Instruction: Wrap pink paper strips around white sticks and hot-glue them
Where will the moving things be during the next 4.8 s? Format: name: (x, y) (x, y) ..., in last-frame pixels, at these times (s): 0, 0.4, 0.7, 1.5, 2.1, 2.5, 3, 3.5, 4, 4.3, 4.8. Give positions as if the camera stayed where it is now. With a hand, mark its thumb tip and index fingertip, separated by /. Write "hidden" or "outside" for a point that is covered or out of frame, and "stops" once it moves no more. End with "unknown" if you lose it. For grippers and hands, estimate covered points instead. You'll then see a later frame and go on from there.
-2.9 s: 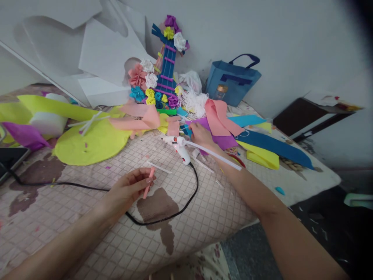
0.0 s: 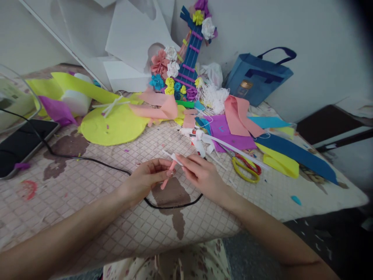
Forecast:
right hand: (186, 168)/(173, 155) (186, 168)/(174, 155) (184, 171)/(173, 159) (185, 172)/(174, 160) (186, 169)/(174, 159) (188, 170)/(178, 159) (185, 171)/(175, 159) (184, 175)/(172, 163) (187, 168)/(179, 159) (187, 169)/(179, 159) (186, 173)/(176, 164)

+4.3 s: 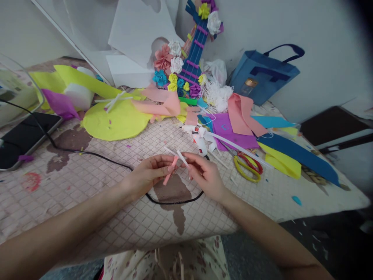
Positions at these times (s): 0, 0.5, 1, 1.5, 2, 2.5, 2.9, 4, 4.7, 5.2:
short white stick: (183, 159) (178, 162) (181, 159) (177, 162) (176, 165) (183, 158) (179, 162) (182, 163) (180, 161) (184, 160)
right hand: (189, 166)/(182, 156) (188, 170)/(178, 160) (188, 168)/(181, 159) (187, 170)/(178, 161) (186, 172)/(177, 164) (188, 165)/(184, 161) (187, 169)/(181, 165) (188, 171)/(184, 166) (190, 168)/(184, 162) (190, 168)/(185, 163)

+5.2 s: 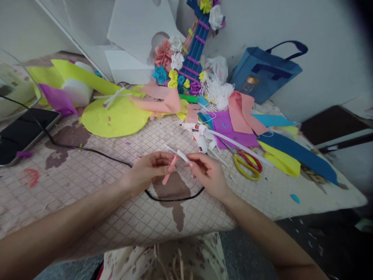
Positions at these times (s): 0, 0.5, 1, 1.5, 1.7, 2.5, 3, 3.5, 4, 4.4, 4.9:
pink paper-wrapped stick: (170, 170) (169, 169) (170, 167) (170, 168) (169, 169) (167, 170) (165, 164) (166, 166) (165, 165) (166, 167) (167, 169)
short white stick: (184, 157) (178, 164) (188, 155) (190, 154) (185, 155) (180, 159) (182, 153) (181, 164) (178, 165) hidden hidden
left hand: (178, 168)/(176, 160) (176, 166)/(176, 158) (175, 164)/(176, 157) (176, 167)/(175, 153) (176, 170)/(175, 154) (176, 168)/(174, 160) (171, 160)/(171, 155) (171, 160)/(173, 155) (171, 162)/(171, 154) (173, 163)/(172, 159) (175, 165)/(173, 162)
right hand: (190, 165)/(184, 160) (188, 169)/(180, 166) (194, 156)/(188, 157) (193, 158)/(189, 158) (190, 161)/(188, 157) (188, 165)/(184, 159) (188, 158)/(185, 157) (182, 168)/(180, 164) (182, 167)/(180, 165) (177, 153)/(174, 151) (176, 158)/(175, 155)

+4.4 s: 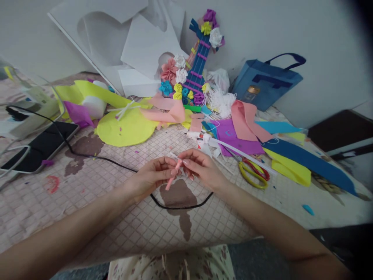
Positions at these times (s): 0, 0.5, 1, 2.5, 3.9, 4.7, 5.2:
left hand: (180, 171)/(179, 167) (182, 173)/(180, 169) (182, 174)/(179, 169) (182, 182)/(177, 173) (182, 179)/(176, 173) (181, 174)/(174, 169) (183, 180)/(176, 172)
right hand: (184, 162)/(181, 159) (183, 166)/(182, 163) (182, 169)/(180, 162) (186, 169)/(182, 168) (186, 166)/(186, 165) (188, 164)/(187, 164) (184, 163)/(184, 173)

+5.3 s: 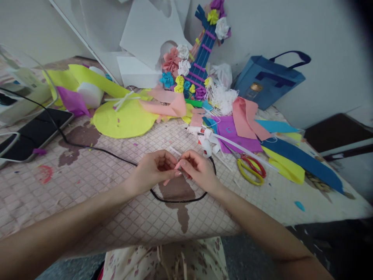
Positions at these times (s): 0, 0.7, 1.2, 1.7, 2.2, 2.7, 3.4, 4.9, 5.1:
pink paper-wrapped stick: (173, 172) (176, 175) (175, 171) (176, 176) (176, 176) (176, 177) (175, 177) (172, 165) (169, 161)
left hand: (184, 176)/(176, 167) (186, 177)/(179, 169) (182, 170)/(179, 168) (184, 173)/(181, 171) (184, 175)/(182, 173) (184, 175)/(182, 174) (184, 179)/(179, 171) (176, 161)/(176, 159) (174, 158)/(173, 154)
right hand: (180, 161)/(181, 165) (179, 170)/(177, 164) (193, 154)/(192, 166) (183, 162)/(179, 159) (182, 170)/(177, 160) (183, 164)/(177, 159) (184, 163)/(179, 157) (190, 159)/(192, 162) (188, 161)/(185, 165)

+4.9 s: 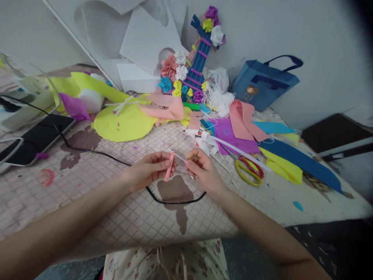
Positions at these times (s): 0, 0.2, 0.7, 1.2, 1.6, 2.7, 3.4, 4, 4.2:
pink paper-wrapped stick: (170, 166) (167, 163) (168, 162) (181, 164) (178, 167) (176, 171) stops
left hand: (174, 162)/(173, 161) (171, 160)/(171, 156) (172, 158)/(169, 155) (176, 166)/(173, 156) (179, 171)/(177, 169) (182, 174)/(177, 174) (182, 172)/(177, 169) stops
right hand: (187, 160)/(190, 164) (185, 162)/(183, 167) (174, 173)/(178, 167) (184, 166)/(181, 164) (180, 169)/(181, 166) (181, 166)/(181, 169) (183, 165)/(182, 165) (182, 169)/(183, 167) (183, 172)/(183, 167)

